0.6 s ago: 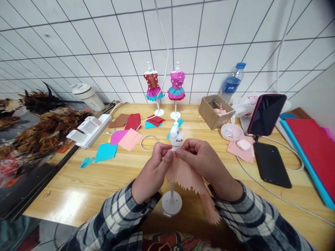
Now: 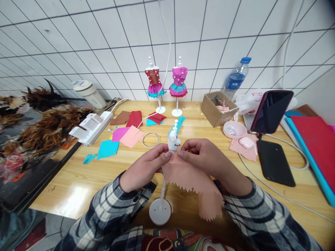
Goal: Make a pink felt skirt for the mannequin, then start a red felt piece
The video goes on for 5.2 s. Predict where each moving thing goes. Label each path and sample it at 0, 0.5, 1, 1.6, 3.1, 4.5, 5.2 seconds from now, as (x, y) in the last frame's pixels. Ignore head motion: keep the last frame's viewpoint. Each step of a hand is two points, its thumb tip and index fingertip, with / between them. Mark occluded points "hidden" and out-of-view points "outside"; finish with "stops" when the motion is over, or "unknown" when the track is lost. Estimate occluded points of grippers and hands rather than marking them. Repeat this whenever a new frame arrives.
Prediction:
bare white mini mannequin on a stand: (173, 149) (171, 149) (162, 145) (168, 150) (172, 152) (170, 155) (162, 156)
pink felt strip with zigzag edge: (192, 179) (189, 179) (183, 170) (183, 172) (182, 172) (184, 180) (179, 179)
left hand: (173, 153)/(178, 150) (171, 153)/(176, 146) (161, 147)/(166, 138) (165, 154)/(173, 142) (170, 156)/(177, 149) (176, 164)/(175, 153) (168, 168)/(168, 157)
right hand: (176, 153)/(181, 158) (176, 155)/(181, 164) (179, 153)/(181, 158) (175, 156)/(180, 161) (178, 158)/(176, 155) (170, 162)/(175, 160) (178, 165)/(178, 163)

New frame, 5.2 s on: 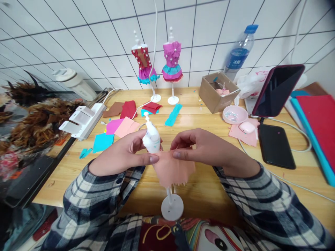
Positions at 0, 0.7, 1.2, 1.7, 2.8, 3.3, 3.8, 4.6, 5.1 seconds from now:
bare white mini mannequin on a stand: (153, 146) (160, 151) (160, 150) (157, 149) (159, 151) (159, 153) (154, 147) (148, 144) (145, 130)
pink felt strip with zigzag edge: (173, 169) (178, 172) (176, 172) (176, 173) (178, 176) (179, 179) (173, 170) (169, 172) (148, 145)
left hand: (160, 158)/(160, 147) (165, 164)/(174, 144) (164, 163)/(176, 143) (170, 158)/(175, 135) (173, 161)/(172, 135) (172, 163)/(174, 138) (163, 157)/(171, 130) (166, 152)/(157, 124) (119, 113)/(127, 110)
right hand: (172, 155)/(172, 153) (171, 155)/(171, 153) (171, 153)/(172, 150) (169, 151)/(174, 149) (174, 155)/(175, 156) (171, 157)/(172, 157) (168, 155)/(173, 152) (170, 156)/(170, 156) (162, 160)/(162, 163)

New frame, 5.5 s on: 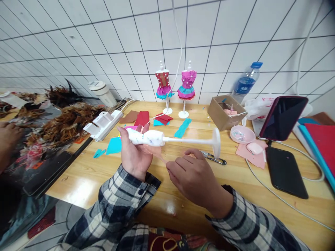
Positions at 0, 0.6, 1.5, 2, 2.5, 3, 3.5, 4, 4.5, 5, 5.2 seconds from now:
bare white mini mannequin on a stand: (155, 139) (148, 126) (142, 122) (150, 128) stops
pink felt strip with zigzag edge: (155, 151) (160, 148) (160, 150) (181, 156) (179, 154) (177, 145) (157, 134) (167, 140) (168, 144) (172, 147) (172, 147)
black thread snips: (214, 158) (214, 158) (214, 158) (214, 158) (214, 158) (203, 160) (193, 161) (184, 163) (181, 160) (180, 163) (180, 163)
left hand: (121, 126)/(139, 125) (123, 133)/(139, 126) (124, 137)/(137, 127) (120, 137)/(114, 134) (184, 157)/(185, 157) (172, 147)/(171, 146) (159, 142)/(158, 138) (173, 147)/(171, 146) (174, 150)/(173, 151) (175, 154)/(175, 152) (177, 155)/(178, 155)
right hand: (173, 168)/(171, 171) (172, 170)/(172, 174) (173, 169)/(172, 173) (191, 164)/(186, 168) (194, 163)/(186, 167) (199, 155)/(196, 151) (208, 154)/(208, 154) (182, 157)/(176, 160) (182, 158)/(177, 169) (181, 161)/(178, 173) (181, 161)/(178, 173)

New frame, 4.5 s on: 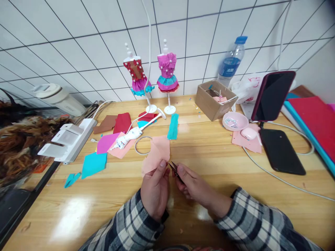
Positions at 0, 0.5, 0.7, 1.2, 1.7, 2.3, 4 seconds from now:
pink felt strip with zigzag edge: (158, 153) (163, 155) (163, 156) (165, 157) (164, 158) (162, 159) hidden
black thread snips: (177, 174) (177, 180) (177, 179) (175, 178) (174, 177) (175, 177) (189, 184)
left hand: (166, 160)/(165, 159) (169, 164)/(168, 160) (172, 165)/(172, 162) (173, 166)/(174, 167) (174, 166)/(174, 167) (172, 166)/(170, 163) unknown
right hand: (178, 167)/(174, 179) (177, 170)/(176, 183) (178, 170)/(176, 184) (177, 170)/(170, 179) (177, 169)/(174, 181) (177, 168)/(177, 180) (188, 169)/(186, 184)

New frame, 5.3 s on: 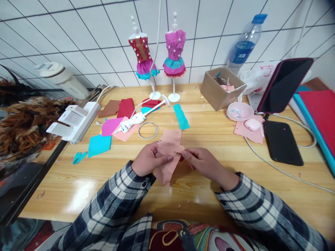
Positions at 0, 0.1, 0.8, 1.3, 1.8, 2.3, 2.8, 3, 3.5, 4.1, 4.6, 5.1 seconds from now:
left hand: (175, 158)/(175, 152) (175, 158)/(175, 152) (180, 159)/(179, 159) (179, 159)/(180, 158) (180, 160)/(181, 152) (179, 158)/(180, 151) (178, 158)/(178, 154) (178, 158)/(178, 152) (179, 158)/(179, 152) (179, 158)/(178, 153) (178, 157)/(176, 149) (179, 158)/(177, 153)

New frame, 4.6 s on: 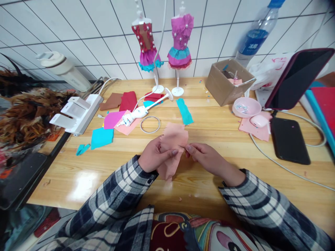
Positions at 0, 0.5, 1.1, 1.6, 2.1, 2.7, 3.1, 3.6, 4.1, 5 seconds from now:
pink felt strip with zigzag edge: (173, 148) (174, 148) (174, 149) (174, 149) (174, 149) (176, 152) (176, 152) (176, 152) (176, 154) (177, 155)
left hand: (181, 151)/(179, 144) (182, 152)/(179, 147) (183, 153)/(179, 148) (183, 152)/(179, 148) (183, 153)/(178, 148) (186, 157)/(182, 152) (186, 156)/(183, 149) (186, 156)/(184, 148) (181, 150)/(181, 145) (180, 151)/(180, 139)

